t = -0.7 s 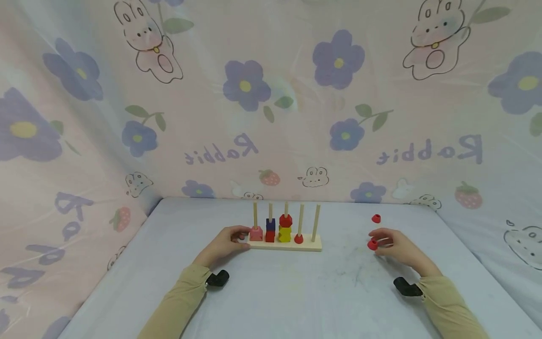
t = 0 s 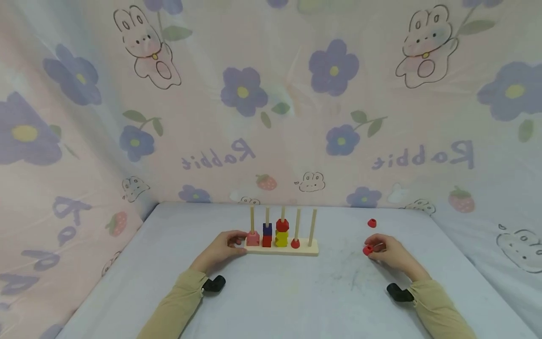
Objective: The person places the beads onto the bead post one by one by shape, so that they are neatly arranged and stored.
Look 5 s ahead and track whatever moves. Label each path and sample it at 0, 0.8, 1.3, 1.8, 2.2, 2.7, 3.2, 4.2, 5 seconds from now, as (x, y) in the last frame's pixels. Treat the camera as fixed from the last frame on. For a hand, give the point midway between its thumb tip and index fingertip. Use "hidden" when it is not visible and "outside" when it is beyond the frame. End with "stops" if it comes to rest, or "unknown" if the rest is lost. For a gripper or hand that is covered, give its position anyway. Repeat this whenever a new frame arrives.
red half-round bead: (368, 250) (366, 251) (362, 235) (341, 206) (319, 199) (305, 202) (298, 209) (296, 240) (296, 239)
right hand: (371, 253) (369, 253) (365, 238) (344, 209) (322, 201) (307, 205) (301, 211) (300, 241) (358, 223)

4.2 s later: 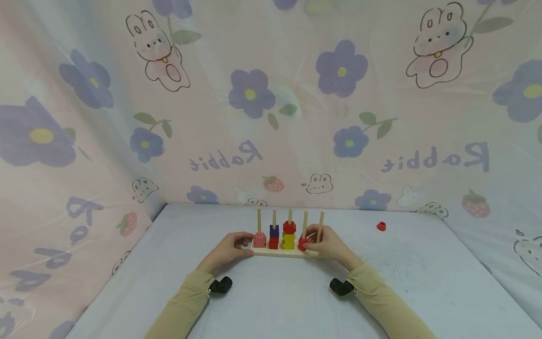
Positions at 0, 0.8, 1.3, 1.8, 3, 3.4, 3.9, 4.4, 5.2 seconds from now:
red half-round bead: (381, 226) (381, 226) (381, 226) (382, 226) (373, 225) (357, 211) (330, 203) (309, 205) (306, 212)
right hand: (307, 243) (366, 226) (382, 226) (383, 228) (374, 225) (361, 213) (333, 204) (311, 207) (307, 213)

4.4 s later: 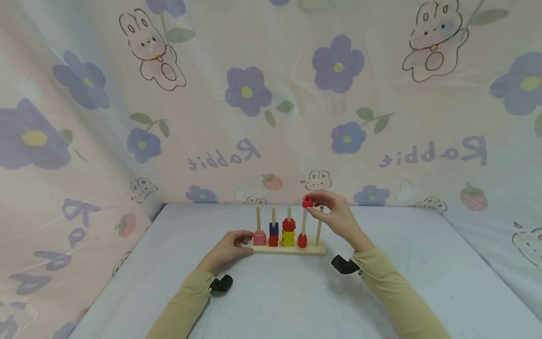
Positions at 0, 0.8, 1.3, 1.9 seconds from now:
red half-round bead: (307, 202) (305, 209) (303, 229) (302, 233)
right hand: (309, 205) (305, 210) (305, 230) (310, 232)

